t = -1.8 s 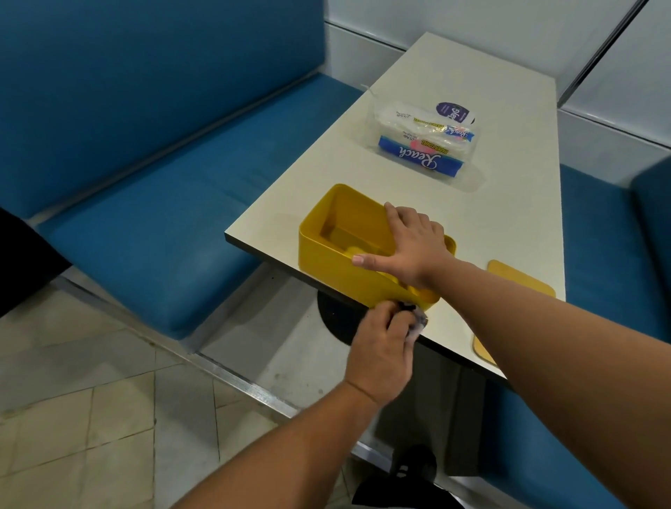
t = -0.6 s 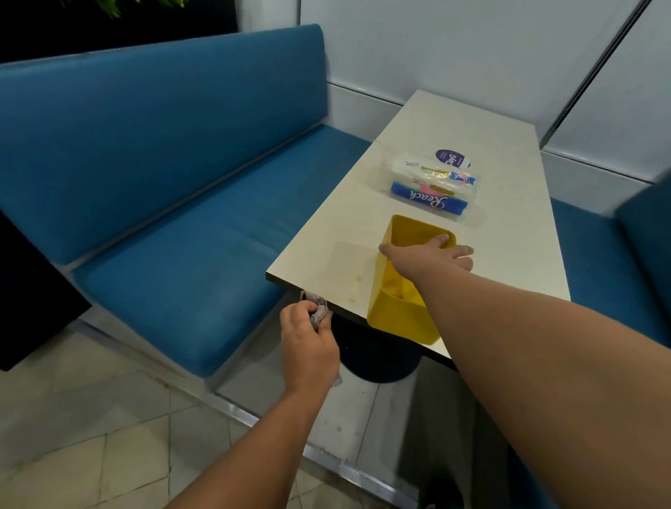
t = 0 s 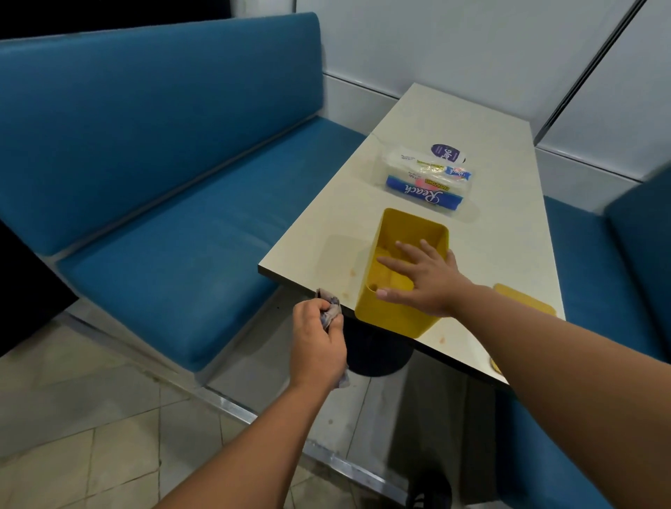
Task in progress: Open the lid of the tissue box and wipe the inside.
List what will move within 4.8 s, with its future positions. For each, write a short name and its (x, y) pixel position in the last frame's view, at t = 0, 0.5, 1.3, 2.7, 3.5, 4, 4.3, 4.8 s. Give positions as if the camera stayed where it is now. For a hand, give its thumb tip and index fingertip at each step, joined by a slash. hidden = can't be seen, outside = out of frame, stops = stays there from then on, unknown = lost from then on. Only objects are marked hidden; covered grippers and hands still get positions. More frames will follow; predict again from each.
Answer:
yellow plastic tissue box: (404, 273) (408, 270) (408, 278) (413, 271) (418, 272) stops
crumpled beige patterned cloth: (331, 313) (388, 319) (357, 343) (333, 339) (348, 341) (359, 332) (360, 331) (375, 324)
left hand: (336, 313)/(329, 307) (393, 318)/(388, 316) (367, 304)/(366, 301) (324, 298)/(322, 298) (345, 297)/(342, 298) (362, 279)/(360, 273) (360, 279)/(360, 282) (366, 276)/(365, 278)
right hand: (379, 292)/(378, 256) (377, 284)/(373, 260) (375, 257)/(427, 223) (399, 278)/(418, 297) (396, 283)/(422, 310) stops

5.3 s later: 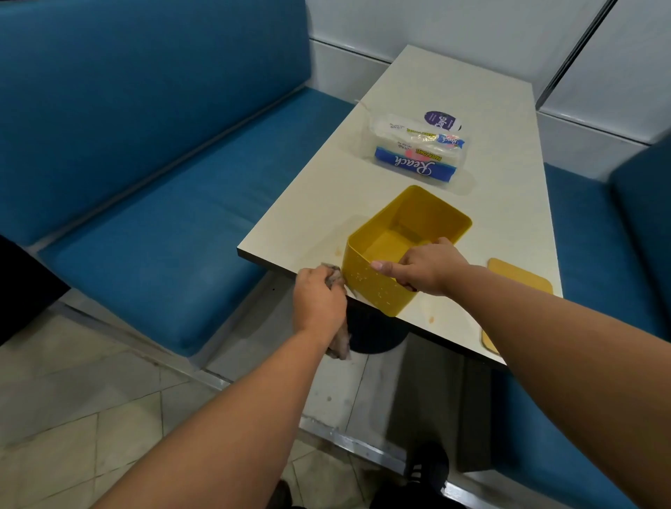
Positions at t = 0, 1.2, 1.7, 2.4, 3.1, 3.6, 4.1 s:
crumpled beige patterned cloth: (339, 320) (394, 350) (392, 343) (395, 326) (382, 311) (370, 320) (394, 325)
left hand: (337, 273)/(336, 271) (385, 300)/(382, 302) (391, 299)/(387, 300) (381, 280)/(379, 285) (366, 265)/(364, 269) (352, 277)/(352, 276) (370, 280)/(368, 281)

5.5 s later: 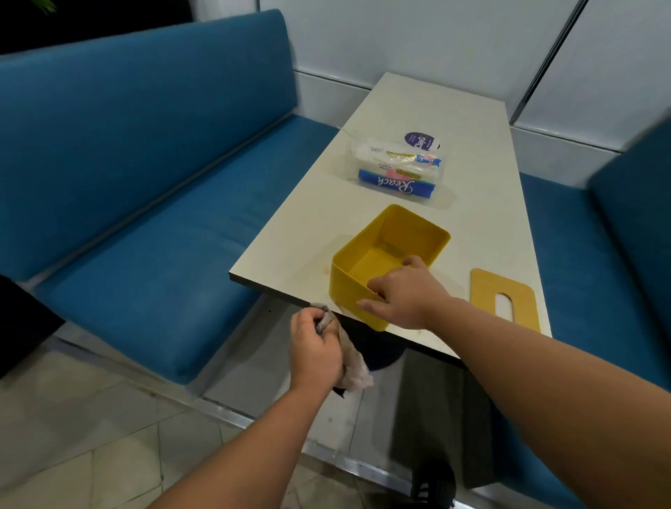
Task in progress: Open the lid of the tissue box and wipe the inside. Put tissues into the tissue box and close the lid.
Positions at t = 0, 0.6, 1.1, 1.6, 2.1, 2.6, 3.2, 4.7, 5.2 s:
yellow plastic tissue box: (387, 264) (386, 220) (399, 220) (390, 212) (398, 225) (404, 244) (397, 265) (406, 279) (406, 279)
crumpled beige patterned cloth: (347, 355) (348, 258) (362, 223) (432, 240) (355, 263) (327, 296) (305, 286) (462, 198) (498, 197)
left hand: (329, 318)/(327, 315) (328, 227)/(323, 224) (359, 219)/(359, 219) (424, 252)/(427, 246) (334, 214)/(335, 202) (308, 242)/(311, 235) (331, 232)/(325, 245) (465, 148)/(458, 157) (501, 175)/(489, 185)
right hand: (357, 296)/(380, 302) (398, 185)/(393, 182) (406, 174)/(407, 183) (405, 168)/(409, 180) (400, 175)/(398, 187) (365, 219)/(369, 234) (352, 234)/(360, 241) (487, 181)/(477, 184) (503, 191)/(498, 191)

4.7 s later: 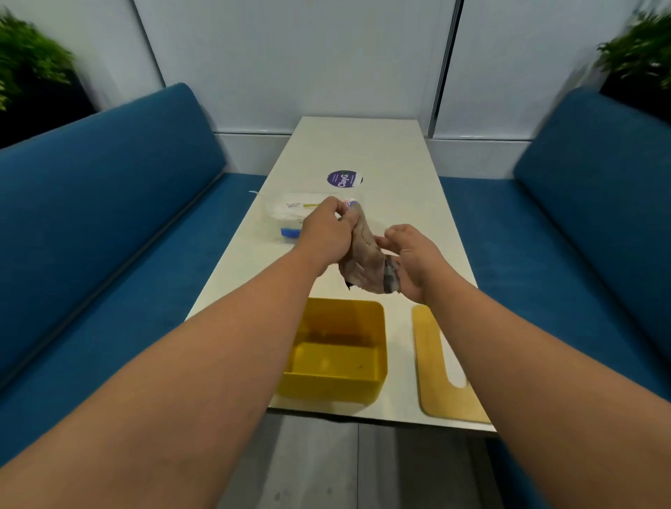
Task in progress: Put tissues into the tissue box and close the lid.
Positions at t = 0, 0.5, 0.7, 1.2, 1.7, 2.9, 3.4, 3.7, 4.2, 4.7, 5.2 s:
crumpled beige patterned cloth: (366, 255) (406, 242) (410, 235) (423, 278) (418, 276) (427, 264) stops
stack of white tissues: (309, 215) (309, 215) (309, 215) (309, 215) (309, 215) (314, 212) (312, 215) (300, 214) (248, 206) (213, 147) (286, 184)
clear plastic wrapper with blue label: (307, 217) (307, 217) (307, 217) (307, 217) (307, 217) (315, 212) (312, 212) (317, 217) (326, 221) (313, 223) (313, 223)
left hand: (357, 203)/(352, 214) (404, 216)/(399, 225) (405, 203)/(410, 206) (399, 256)/(405, 260) (396, 254)/(397, 251) (282, 185)/(279, 219) (295, 193)/(293, 219) (287, 201)/(283, 215) (234, 197)/(235, 205) (198, 131)/(201, 143) (251, 160)/(259, 183)
right hand: (387, 231)/(380, 234) (411, 231)/(409, 229) (440, 212)/(418, 226) (442, 267)/(440, 266) (438, 267)/(439, 260) (355, 201)/(357, 213) (362, 205)/(357, 213) (370, 207)/(364, 215) (379, 212)/(381, 221) (350, 181)/(362, 187) (374, 190)/(322, 186)

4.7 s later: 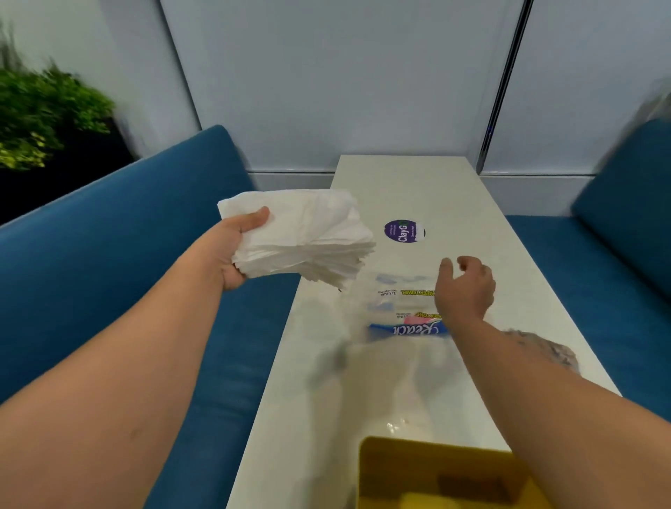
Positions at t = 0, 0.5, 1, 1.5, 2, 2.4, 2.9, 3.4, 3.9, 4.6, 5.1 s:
stack of white tissues: (298, 235) (412, 298) (495, 425) (490, 427) (471, 473) outside outside outside outside outside outside
left hand: (276, 212)/(273, 221) (367, 267)/(362, 285) (447, 372)/(400, 369) (454, 375)/(410, 354) (417, 393)/(403, 398) (446, 437)/(428, 432) (458, 461)/(419, 452) (454, 481)/(417, 473) (452, 479)/(405, 460) (451, 477)/(384, 449) (407, 471)/(386, 436)
right hand: (451, 259)/(460, 262) (520, 293)/(441, 284) (584, 351)/(506, 367) (529, 402)/(519, 388) (570, 407)/(506, 409) (583, 450)/(540, 448) (542, 479)/(527, 454) outside/(515, 464) (479, 501)/(498, 455) (496, 483)/(518, 434) (505, 500)/(506, 449)

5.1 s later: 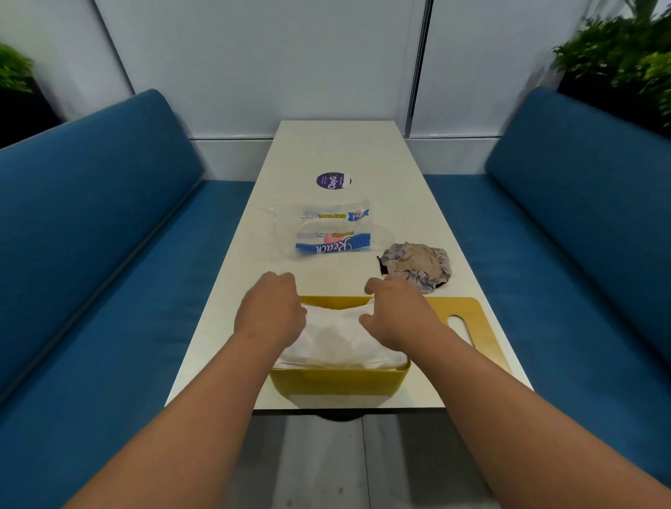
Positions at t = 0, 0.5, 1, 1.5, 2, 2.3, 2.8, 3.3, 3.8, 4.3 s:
slotted wooden lid: (464, 340) (464, 340) (464, 340) (464, 340) (464, 340) (464, 340) (464, 340) (464, 340) (464, 340) (477, 346)
left hand: (301, 303)/(289, 288) (312, 345)/(309, 329) (305, 336)/(306, 330) (335, 356)/(331, 324) (308, 317)/(316, 312) (297, 317)/(313, 306) (320, 331)/(330, 333) (329, 310)/(336, 301) (470, 308)/(454, 294) (463, 346)/(435, 324)
right hand: (360, 309)/(367, 286) (368, 336)/(366, 324) (354, 328)/(356, 320) (355, 333)/(351, 335) (356, 318)/(358, 319) (371, 315)/(359, 309) (367, 320)/(360, 314) (391, 277)/(387, 283) (474, 308)/(483, 299) (493, 342)/(499, 334)

